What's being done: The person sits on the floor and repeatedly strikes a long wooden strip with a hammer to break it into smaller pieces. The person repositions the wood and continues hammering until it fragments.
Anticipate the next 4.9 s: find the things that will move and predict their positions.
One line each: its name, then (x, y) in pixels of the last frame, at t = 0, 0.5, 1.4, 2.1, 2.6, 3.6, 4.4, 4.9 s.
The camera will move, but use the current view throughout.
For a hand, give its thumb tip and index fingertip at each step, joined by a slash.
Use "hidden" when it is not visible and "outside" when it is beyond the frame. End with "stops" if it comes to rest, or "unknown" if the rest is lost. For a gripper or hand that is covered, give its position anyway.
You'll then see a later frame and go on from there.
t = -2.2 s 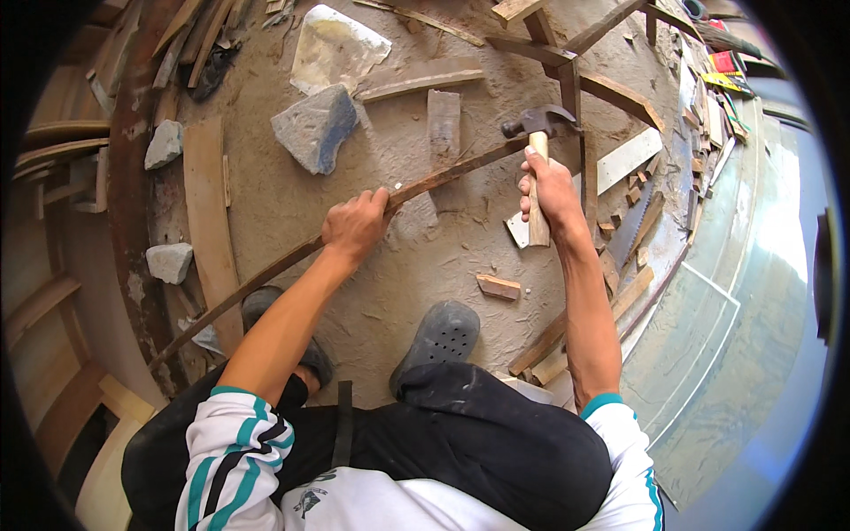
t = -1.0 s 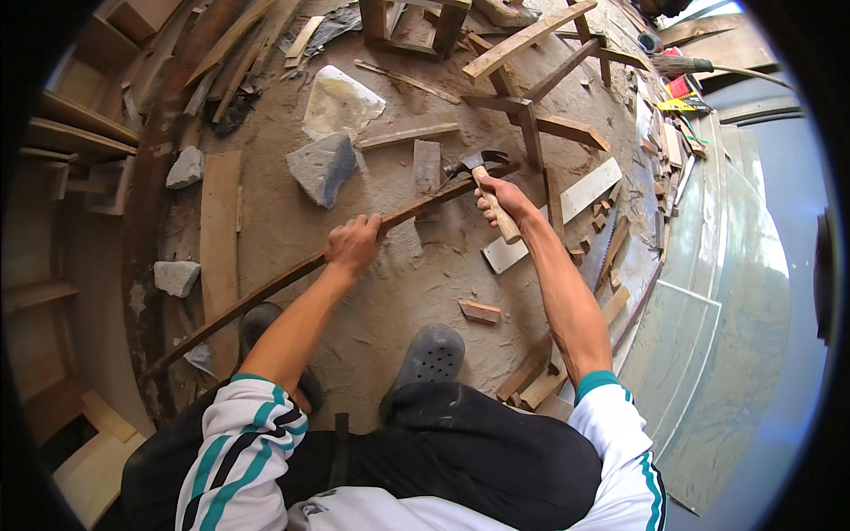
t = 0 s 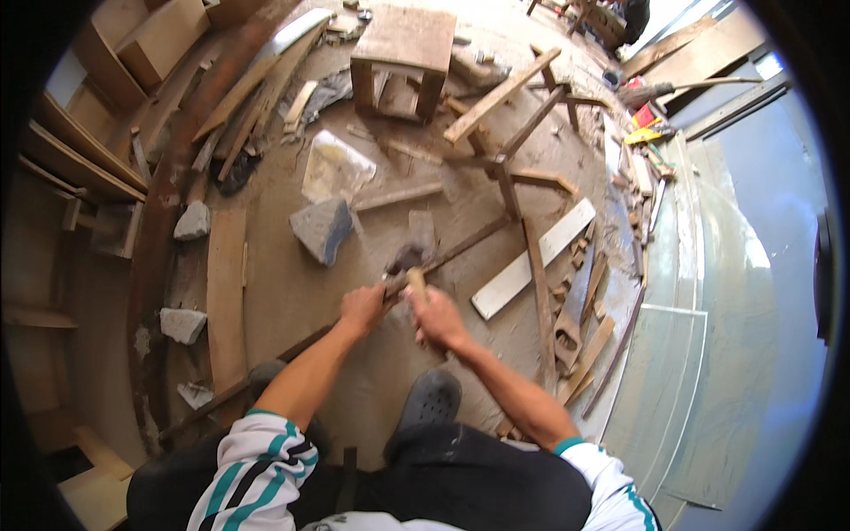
claw hammer with wooden handle: (416, 279) (477, 257) (459, 241) (460, 242) (475, 227) (472, 235) (461, 263) (475, 269)
left hand: (402, 299)/(381, 295) (406, 302)/(384, 301) (406, 300)/(383, 300) (401, 300)/(378, 300) (402, 301)/(376, 298) (401, 299)/(377, 293) (400, 305)/(377, 306) (384, 312)/(378, 309)
right hand: (411, 286)/(417, 307) (466, 265)/(473, 283) (451, 248)/(453, 265) (453, 248)/(456, 265) (458, 240)/(467, 248) (463, 248)/(474, 254) (450, 276)/(457, 280) (459, 277)/(465, 280)

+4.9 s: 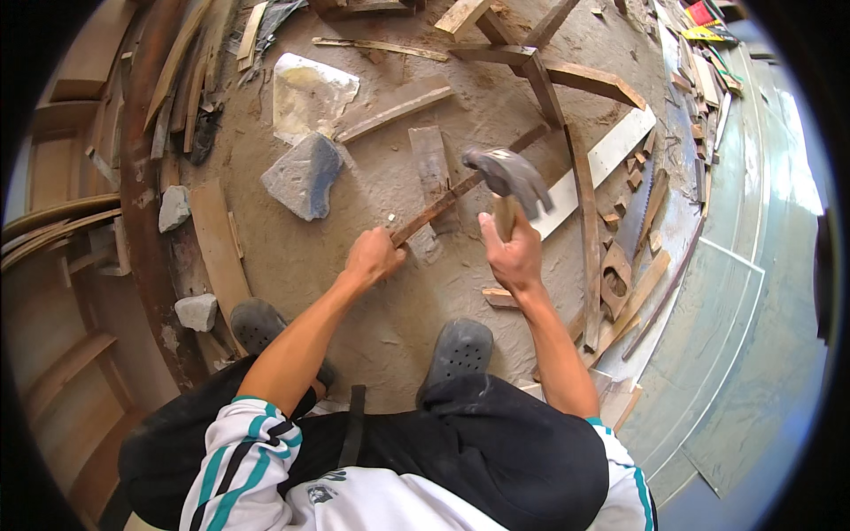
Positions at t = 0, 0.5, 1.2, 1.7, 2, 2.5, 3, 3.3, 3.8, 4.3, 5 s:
claw hammer with wooden handle: (505, 204) (518, 217) (470, 214) (516, 216) (468, 199) (477, 219) (510, 241) (505, 241) (505, 210) (507, 195) (479, 206)
long dark wooden strip: (375, 256) (375, 251) (374, 253) (375, 253) (376, 251) (379, 253) (388, 245) (398, 240) (384, 243) (377, 250) (377, 246)
left hand: (401, 249)/(394, 244) (399, 247)/(393, 245) (406, 240)/(393, 242) (409, 238)/(392, 243) (410, 237)/(392, 242) (418, 232)/(399, 234) (428, 191)/(418, 192) (451, 175)/(440, 179) (426, 221)/(394, 230) (418, 243)/(390, 242) (404, 240)/(391, 239)
right hand: (483, 218)/(492, 218) (491, 225)/(498, 219) (454, 225)/(463, 221) (486, 227)/(489, 238) (449, 217)/(459, 229) (461, 235)/(473, 215) (488, 258)/(503, 250) (486, 256)/(498, 242) (483, 222)/(489, 234) (480, 204)/(485, 221) (469, 223)/(476, 227)

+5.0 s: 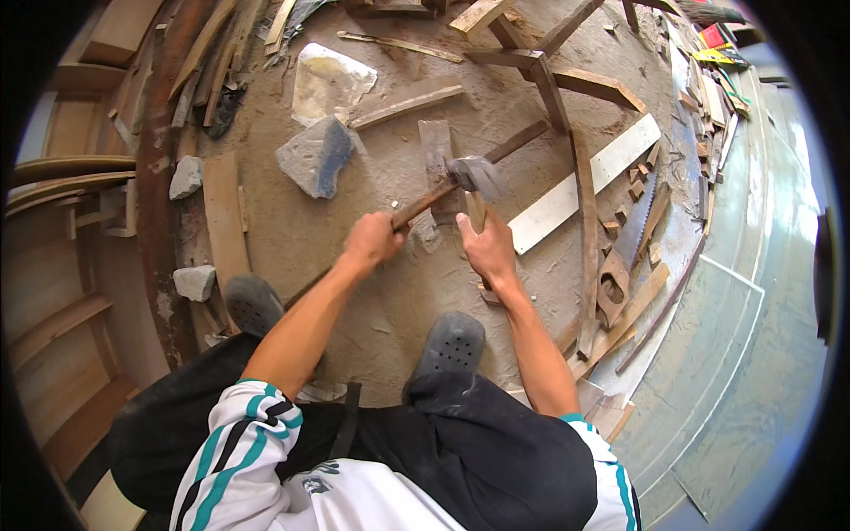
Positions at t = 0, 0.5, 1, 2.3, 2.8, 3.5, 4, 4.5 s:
claw hammer with wooden handle: (475, 199) (483, 207) (486, 209) (496, 207) (514, 187) (507, 184) (524, 219) (500, 214)
long dark wooden strip: (376, 235) (375, 239) (375, 237) (371, 238) (370, 239) (374, 234) (476, 193) (476, 193)
left hand: (402, 232)/(390, 230) (401, 234)/(386, 232) (395, 242)/(381, 247) (392, 239)/(382, 239) (390, 243)/(384, 239) (406, 234)/(390, 230) (457, 160)/(437, 162) (448, 166)/(442, 163)
right hand: (465, 214)/(472, 219) (471, 221)/(477, 222) (465, 216)/(473, 229) (470, 208)/(468, 226) (486, 199)/(490, 214) (480, 191)/(484, 205) (498, 227)/(502, 243) (475, 228)/(481, 242)

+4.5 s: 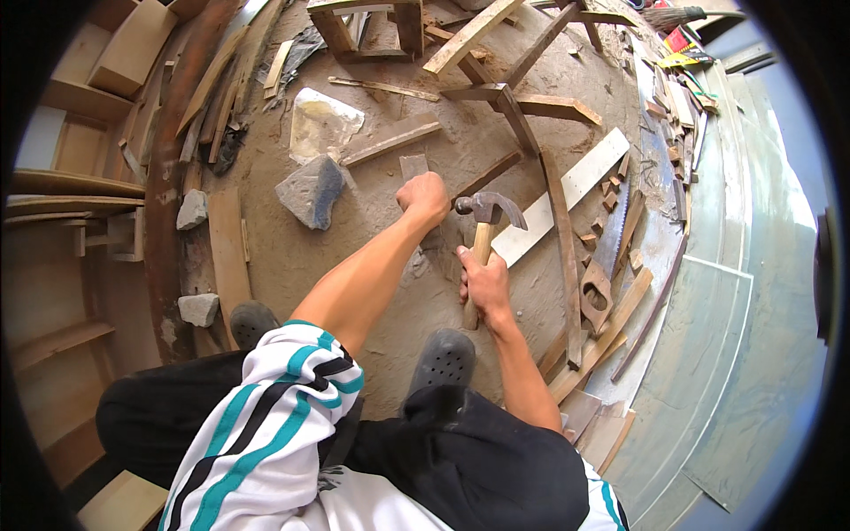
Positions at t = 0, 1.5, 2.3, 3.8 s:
claw hammer with wooden handle: (483, 235) (464, 225) (478, 210) (498, 254)
long dark wooden strip: (452, 199) (370, 259) (369, 263) (411, 238)
left hand: (436, 197)/(431, 195) (397, 260)/(377, 259) (397, 263)/(385, 262) (429, 207)/(422, 212)
right hand: (461, 249)/(468, 263) (444, 237)/(451, 256) (446, 219)/(457, 219) (480, 266)/(486, 282)

